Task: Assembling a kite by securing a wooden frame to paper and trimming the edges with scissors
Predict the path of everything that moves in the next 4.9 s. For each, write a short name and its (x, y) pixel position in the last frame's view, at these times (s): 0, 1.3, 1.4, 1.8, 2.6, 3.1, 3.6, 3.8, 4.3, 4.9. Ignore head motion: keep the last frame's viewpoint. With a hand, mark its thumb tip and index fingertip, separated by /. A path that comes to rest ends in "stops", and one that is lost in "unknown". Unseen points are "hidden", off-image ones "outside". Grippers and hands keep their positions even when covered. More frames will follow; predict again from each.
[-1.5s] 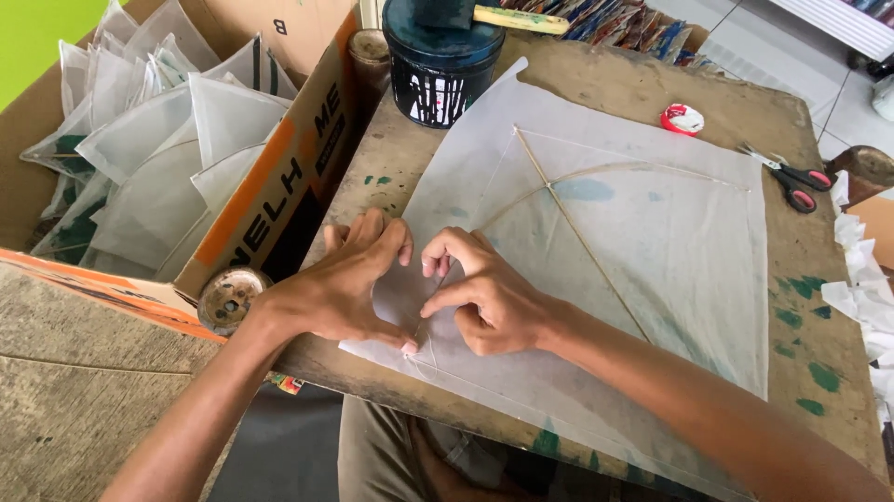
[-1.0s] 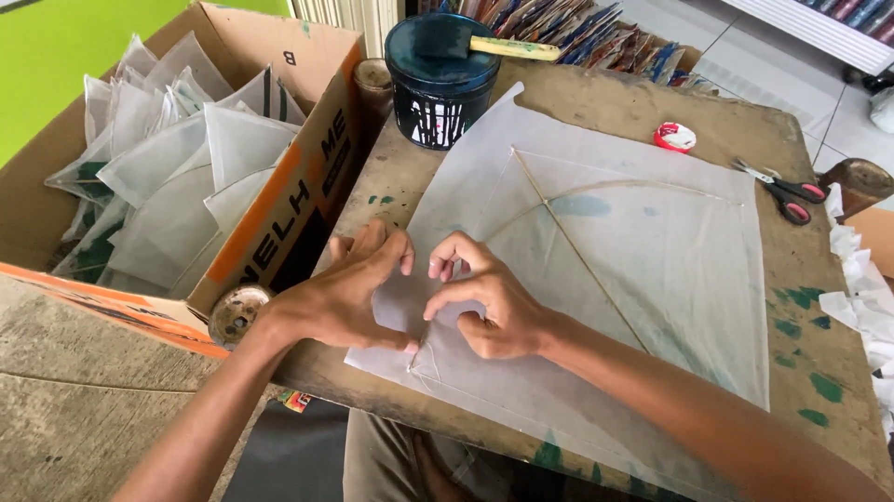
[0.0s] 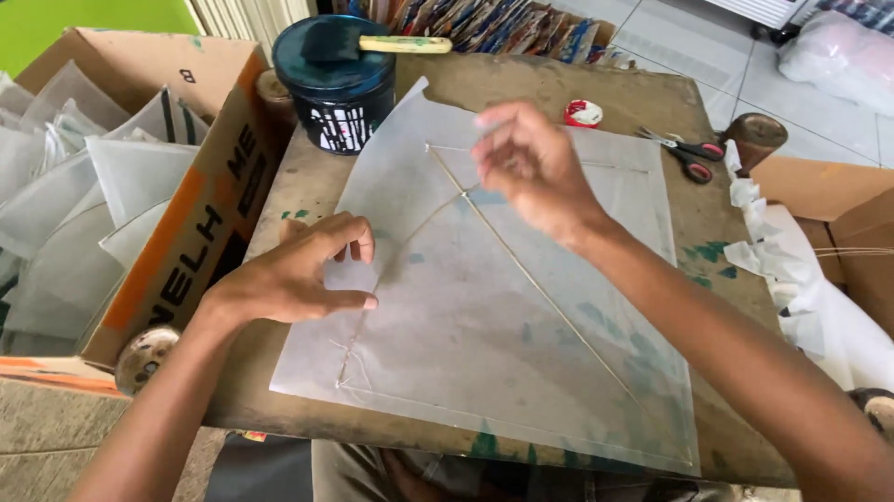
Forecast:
left hand: (365, 309)/(365, 268) (426, 170)/(441, 159) (419, 163)/(440, 155) (421, 165)/(437, 161) (457, 171)/(445, 159) (461, 167)/(452, 158) (533, 162)/(530, 154) (585, 173)/(588, 174) (595, 180)/(591, 179) (585, 152)/(576, 154)
right hand: (487, 177)/(477, 119) (517, 229)/(481, 178) (521, 237)/(480, 189) (519, 235)/(481, 190) (542, 254)/(501, 210) (560, 249)/(530, 198) (688, 195)/(675, 138) (668, 197)/(653, 141) (669, 189)/(656, 141) (667, 185)/(669, 141)

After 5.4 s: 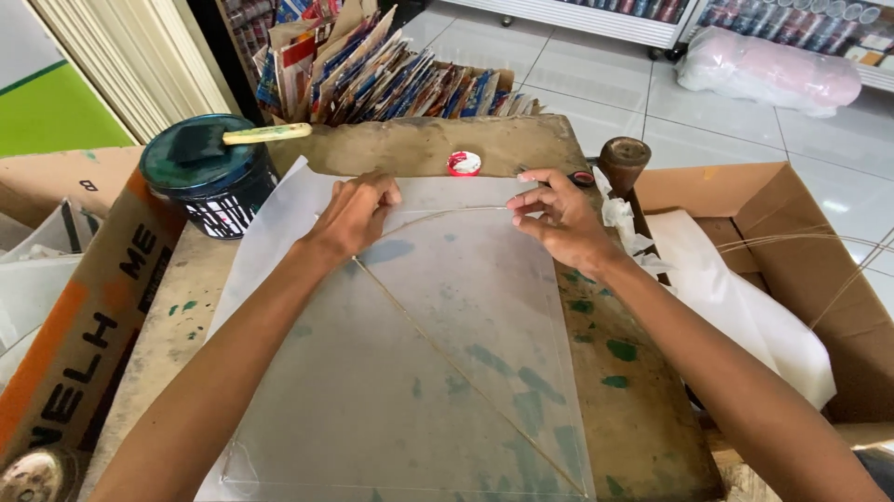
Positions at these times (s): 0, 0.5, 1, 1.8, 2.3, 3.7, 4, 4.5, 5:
translucent white paper sheet: (405, 321) (405, 321) (396, 318) (388, 328) (387, 330) (389, 354) (389, 354) (389, 354) (389, 363)
bamboo kite frame: (391, 298) (391, 299) (389, 296) (390, 304) (384, 306) (397, 317) stops
left hand: (385, 212)/(390, 208) (350, 197)/(368, 177) (363, 250)/(368, 244) (354, 259)/(357, 254) (353, 259)/(353, 255) outside outside outside outside
right hand: (516, 223)/(520, 177) (469, 217)/(463, 179) (419, 223)/(394, 188) (414, 225)/(392, 202) (411, 228)/(392, 207) (605, 445)/(590, 404) (610, 443)/(591, 392) (615, 440)/(593, 402) (598, 418)/(581, 381)

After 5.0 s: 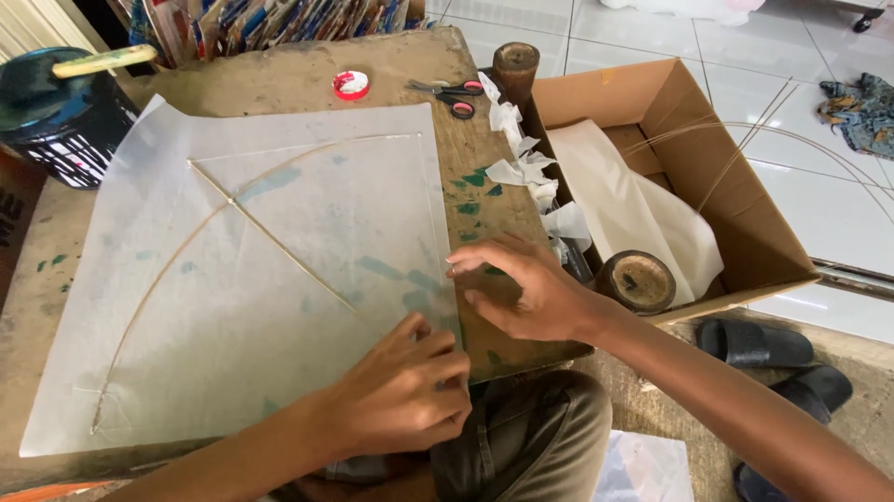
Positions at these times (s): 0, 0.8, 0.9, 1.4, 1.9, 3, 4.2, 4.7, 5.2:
translucent white paper sheet: (258, 272) (301, 276) (302, 272) (295, 273) (273, 295) (237, 321) (222, 307) stops
bamboo kite frame: (265, 233) (285, 245) (285, 244) (278, 244) (256, 269) (228, 298) (213, 292) stops
scissors with black and red handles: (450, 95) (450, 95) (450, 95) (450, 95) (450, 95) (450, 95) (445, 92) (445, 96) (398, 101)
left hand: (470, 387)/(438, 409) (320, 153)/(327, 149) (320, 155)/(324, 153) (318, 157)/(325, 158) (313, 192)/(323, 190) (302, 223)/(307, 220) (341, 170)/(349, 171) (364, 169)/(371, 163) (385, 93)/(396, 98)
right hand: (468, 294)/(448, 261) (377, 138)/(362, 114) (370, 140)/(356, 115) (364, 152)/(344, 129) (363, 192)/(339, 165) (362, 233)/(340, 204) (468, 104)/(459, 65) (457, 111)/(450, 68) (405, 126)/(420, 71)

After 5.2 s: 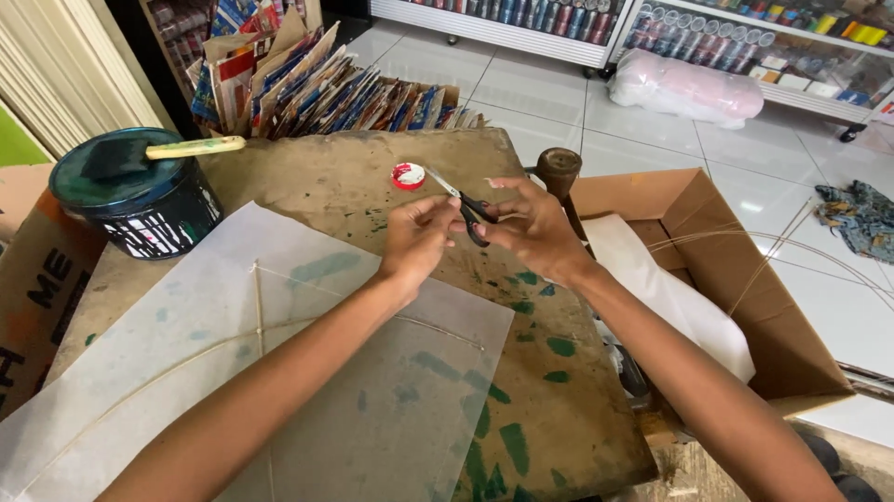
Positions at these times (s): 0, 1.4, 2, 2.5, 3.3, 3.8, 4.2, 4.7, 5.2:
scissors with black and red handles: (467, 206) (511, 260) (514, 258) (504, 268) (551, 323) (578, 378) (565, 375) (552, 366) (545, 358)
left hand: (458, 201)/(463, 202) (489, 312)/(491, 303) (491, 313)/(496, 310) (498, 300)/(501, 299) (494, 307)/(496, 305) (500, 307)/(502, 301) (506, 303)/(504, 303) (508, 306)/(514, 304) (507, 304)/(515, 306)
right hand: (475, 233)/(489, 181) (512, 289)/(516, 240) (521, 285)/(519, 234) (506, 306)/(514, 241) (558, 350)/(546, 305) (579, 405)/(564, 339) (571, 399)/(555, 342) (569, 395)/(547, 329) (563, 385)/(542, 322)

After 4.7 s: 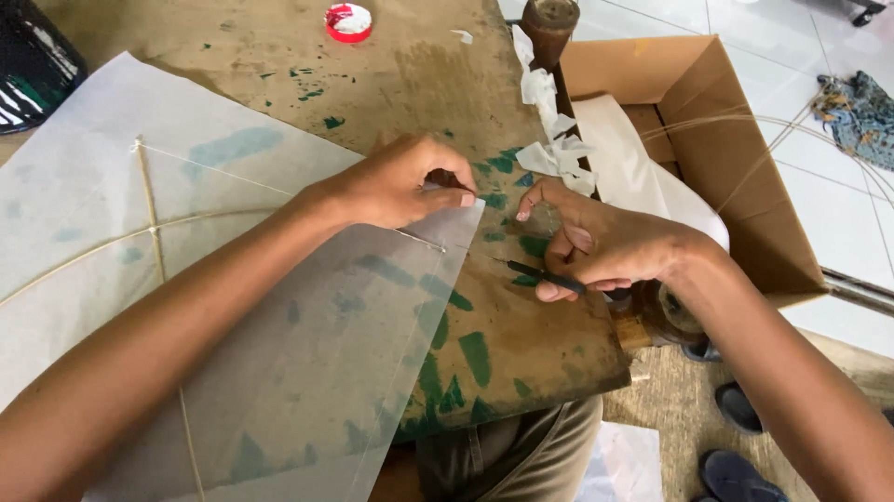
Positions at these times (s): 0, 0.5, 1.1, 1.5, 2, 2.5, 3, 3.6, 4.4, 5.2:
scissors with black and red handles: (522, 268) (514, 260) (512, 259) (512, 260) (513, 261) (511, 260) (508, 260) (506, 259) (500, 256) (496, 258)
right hand: (539, 301)/(519, 225) (533, 290)/(514, 217) (532, 290)/(511, 220) (534, 292)/(512, 221) (534, 294)/(511, 222) (529, 294)/(510, 222) (529, 293)/(508, 218) (525, 293)/(503, 221) (516, 290)/(500, 218) (514, 291)/(500, 220)

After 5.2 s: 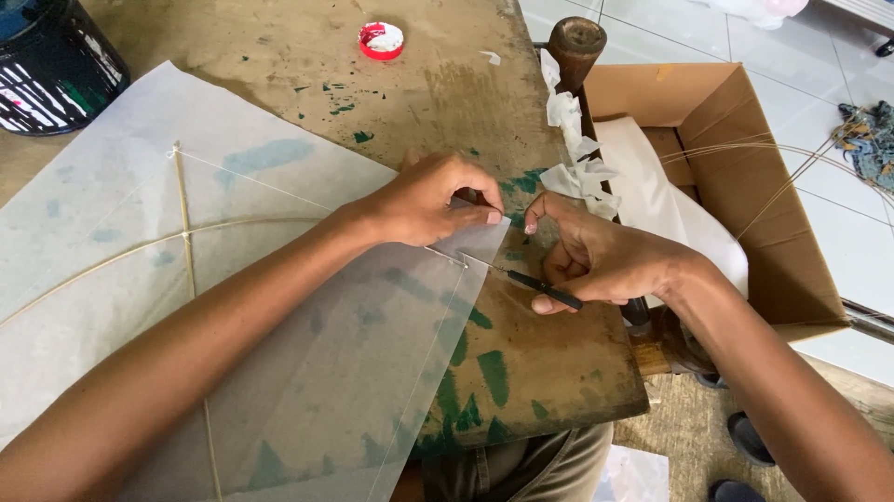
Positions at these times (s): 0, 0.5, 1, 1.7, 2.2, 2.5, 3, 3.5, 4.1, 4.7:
scissors with black and red handles: (517, 278) (510, 275) (509, 273) (503, 272) (500, 270) (497, 269) (492, 268) (488, 266) (482, 263) (478, 261)
right hand: (534, 312)/(521, 239) (525, 308)/(515, 238) (524, 309)/(513, 239) (519, 304)/(510, 236) (515, 301)/(511, 236) (513, 304)/(508, 235) (511, 300)/(507, 234) (504, 300)/(502, 230) (498, 299)/(496, 225) (494, 301)/(495, 220)

